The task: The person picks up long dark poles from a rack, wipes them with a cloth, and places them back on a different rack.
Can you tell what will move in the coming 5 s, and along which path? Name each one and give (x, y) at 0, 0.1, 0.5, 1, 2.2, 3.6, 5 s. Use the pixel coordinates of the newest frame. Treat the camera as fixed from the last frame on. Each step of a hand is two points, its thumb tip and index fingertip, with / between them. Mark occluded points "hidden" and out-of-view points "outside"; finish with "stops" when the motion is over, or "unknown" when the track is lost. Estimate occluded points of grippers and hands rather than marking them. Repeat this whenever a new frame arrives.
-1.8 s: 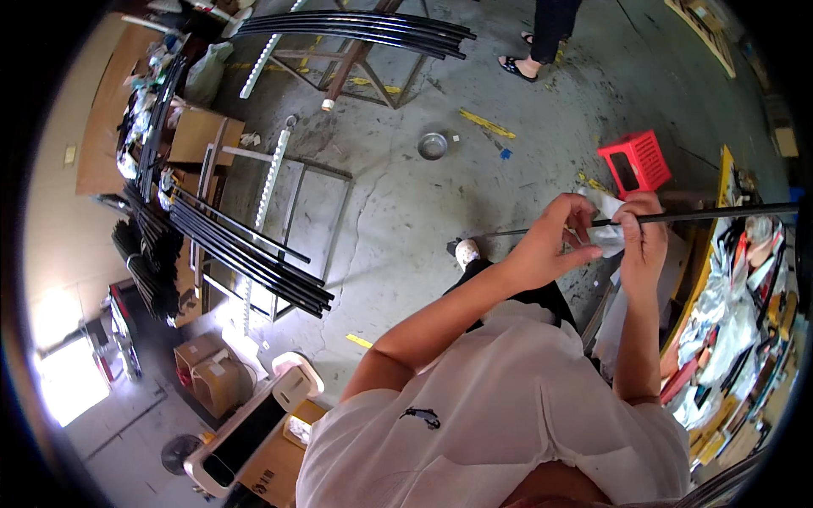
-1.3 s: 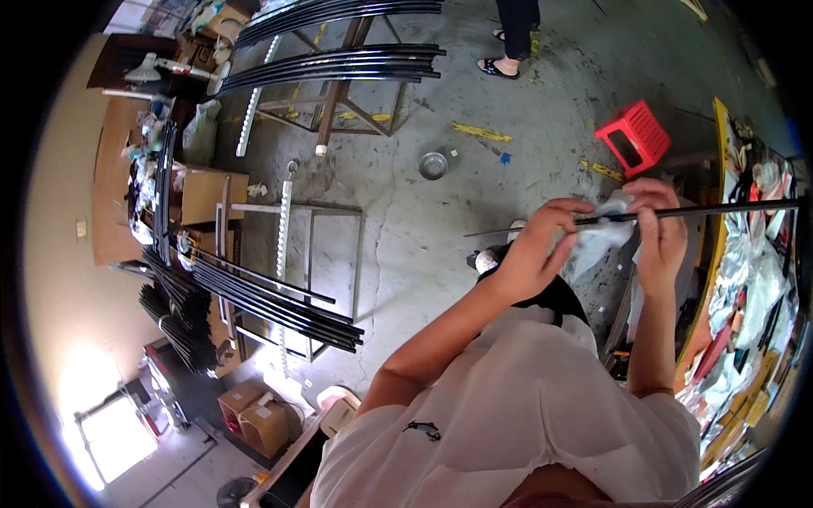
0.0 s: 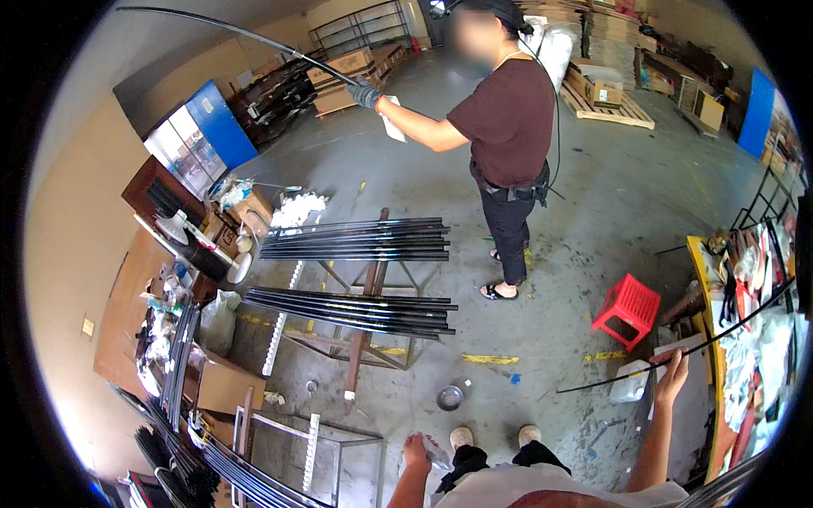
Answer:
thin dark rod with blue tip: (692, 349) (689, 358) (677, 383) (669, 388) (664, 409) (636, 457) (617, 491)
white-blue wiping cloth: (434, 451) (422, 449) (407, 438) (408, 440) (410, 442) (443, 458) (443, 399)
left hand: (418, 433)/(421, 432) (406, 430)/(409, 430) (393, 419)/(395, 418) (401, 418)/(405, 419) (400, 421)/(405, 422) (446, 443)/(450, 438) (440, 401)/(439, 396)
right hand: (681, 350)/(668, 357) (676, 357)/(664, 363) (663, 379)/(652, 383) (654, 385)/(643, 388) (648, 404)/(638, 406) (628, 450)/(619, 466) (620, 482)/(614, 494)

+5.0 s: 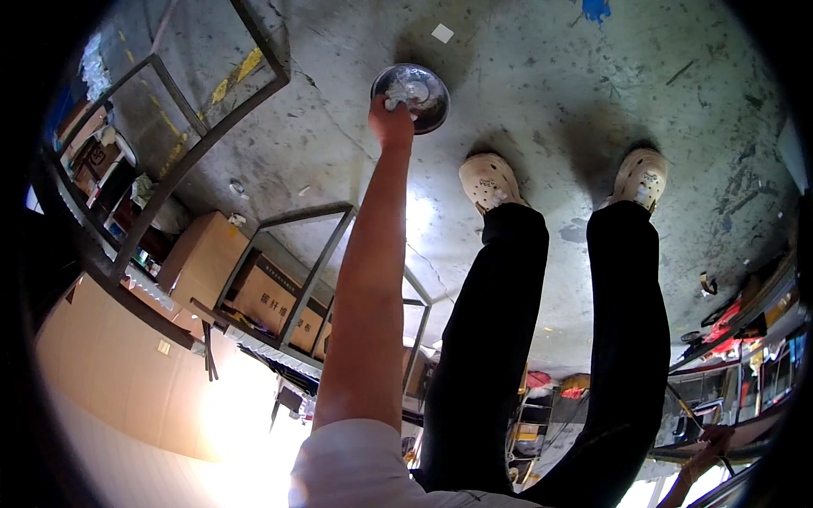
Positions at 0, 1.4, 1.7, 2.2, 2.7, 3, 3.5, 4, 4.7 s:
thin dark rod with blue tip: (711, 442) (751, 422) hidden hidden hidden hidden hidden hidden hidden
white-blue wiping cloth: (405, 93) outside hidden hidden hidden hidden hidden hidden hidden
left hand: (401, 102)/(392, 90) outside unknown

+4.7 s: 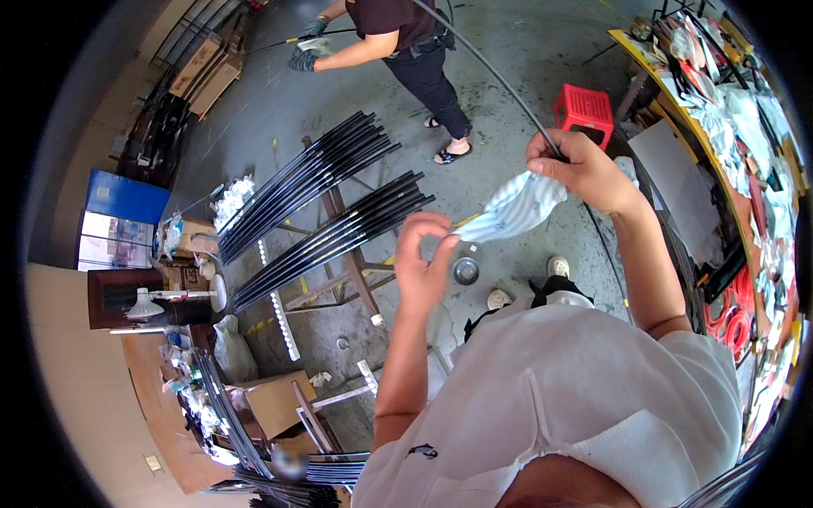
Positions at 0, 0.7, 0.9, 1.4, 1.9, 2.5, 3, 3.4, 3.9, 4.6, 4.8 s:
thin dark rod with blue tip: (555, 150) (553, 137) (543, 162) (465, 259) (468, 234) (489, 257) (489, 264) (475, 247) (470, 203) (460, 200) (448, 218)
white-blue wiping cloth: (514, 207) (388, 264) (353, 261) (281, 253) (320, 219) (332, 251) (370, 246) (373, 239) (375, 199) (374, 172) (359, 190)
left hand: (454, 236)/(440, 234) (350, 233)/(357, 237) (315, 238)/(320, 239) (246, 216)/(245, 224) (371, 242)/(349, 237) (313, 253)/(287, 214) (376, 276)/(351, 260) (368, 285)/(369, 273) (370, 247)/(369, 241) (381, 229)/(376, 222) (361, 255)/(358, 247)
right hand: (531, 169)/(535, 166) (549, 135)/(542, 173) (543, 167)/(544, 202) (485, 266)/(497, 277) (476, 245)/(488, 260) (498, 269)/(504, 282) (497, 275)/(500, 286) (489, 256)/(494, 267) (480, 209)/(486, 223) (469, 205)/(478, 220) (453, 223)/(464, 236)

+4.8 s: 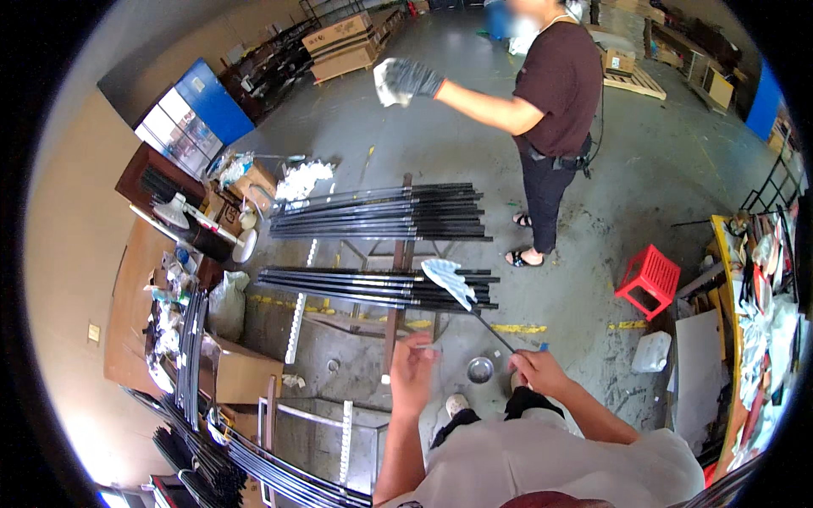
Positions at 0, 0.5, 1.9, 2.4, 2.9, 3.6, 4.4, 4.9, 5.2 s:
thin dark rod with blue tip: (511, 349) (451, 379) (430, 393) (444, 388) stops
white-blue wiping cloth: (448, 281) (378, 328) (351, 354) (335, 347) (382, 342) (361, 358) (360, 349) (358, 357) (368, 333)
left hand: (427, 350)/(427, 341) (351, 364)/(356, 355) (358, 349)/(370, 343) (342, 342)/(301, 315) (347, 346)/(332, 328) (362, 353)/(354, 350) (372, 365)/(364, 359) (364, 362)/(360, 361) (348, 359)/(335, 340)
right hand: (513, 358)/(514, 370) (454, 389)/(459, 394) (431, 403)/(435, 397) (450, 402)/(448, 396) (448, 403)/(448, 398) (441, 402)/(442, 395) stops

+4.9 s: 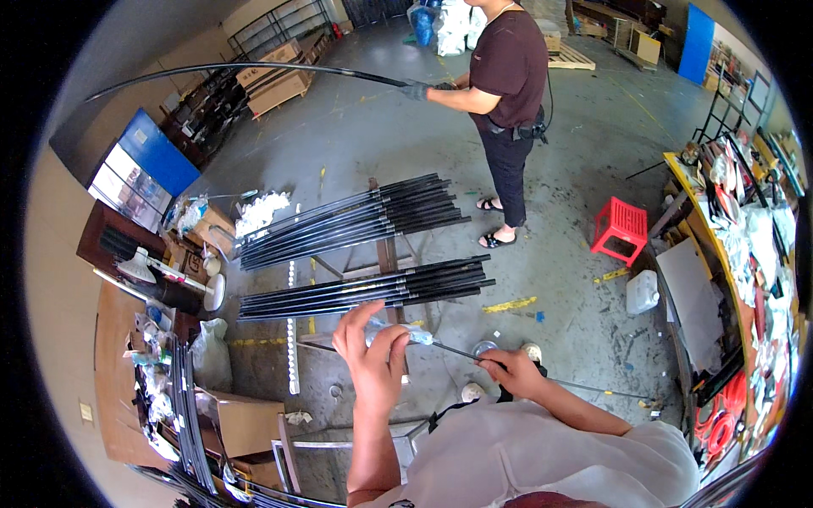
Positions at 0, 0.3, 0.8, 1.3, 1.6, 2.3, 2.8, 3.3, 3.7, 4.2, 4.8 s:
thin dark rod with blue tip: (479, 359) (482, 356) (488, 348) (528, 306) (536, 298) (500, 321) (475, 348) (472, 349) (483, 351) (519, 317) (558, 300)
white-blue wiping cloth: (396, 334) (387, 320) (394, 317) (454, 253) (473, 252) (442, 270) (403, 306) (413, 312) (434, 316) (475, 286) (525, 279)
left hand: (404, 338)/(401, 337) (390, 335)/(372, 317) (366, 315)/(331, 288) (433, 259)/(397, 210) (461, 204)/(429, 155) (428, 247)/(431, 236) (410, 300)/(420, 293) (424, 312)/(437, 307) (455, 328)/(464, 313) (486, 330)/(489, 317) (477, 317)/(476, 317)
right hand: (483, 368)/(482, 363) (484, 363)/(483, 360) (491, 355)/(490, 351) (531, 314)/(530, 313) (541, 305)/(539, 305) (507, 330)/(504, 330) (475, 354)/(475, 354) (474, 351)/(470, 324) (469, 348)/(466, 321) (510, 318)/(506, 303) (547, 301)/(540, 284)

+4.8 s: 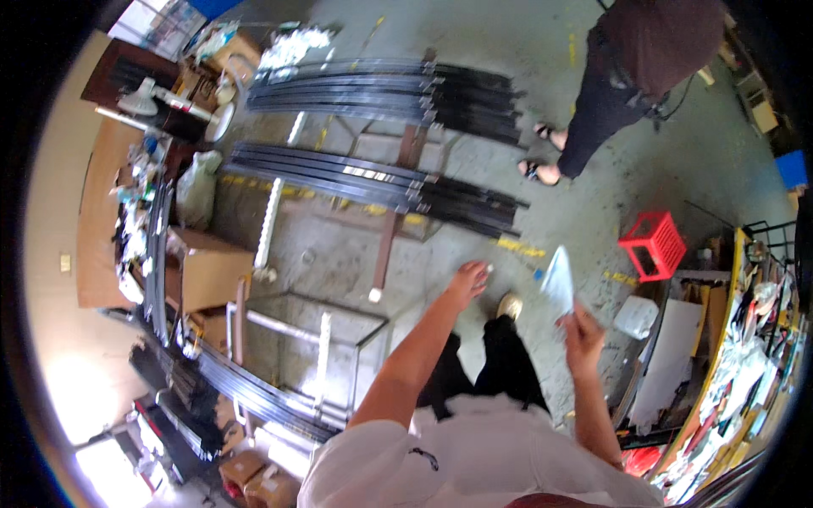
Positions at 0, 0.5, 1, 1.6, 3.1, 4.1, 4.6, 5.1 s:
thin dark rod with blue tip: (578, 326) (585, 319) (558, 339) (490, 392) (421, 359) (475, 349) (481, 318) (517, 359)
white-blue wiping cloth: (559, 279) (556, 292) (505, 302) (339, 348) hidden hidden hidden hidden
long glossy black tapered pole: (362, 197) (367, 207) (356, 253) (171, 229) (190, 197) (223, 191) (214, 192) (256, 193)
left hand: (482, 265)/(481, 262) (482, 239)/(474, 239) (452, 277)/(450, 275) (260, 305)/(263, 302) (281, 293)/(277, 290) (350, 311)/(343, 299) (152, 253)/(166, 243) (253, 264)/(278, 265)
right hand: (567, 319)/(571, 296) (573, 315)/(570, 296) (534, 327)/(530, 308) (386, 366)/(370, 346) (449, 381)/(439, 365) (497, 373)/(501, 371) (560, 372)/(557, 362) (524, 365)/(522, 348)

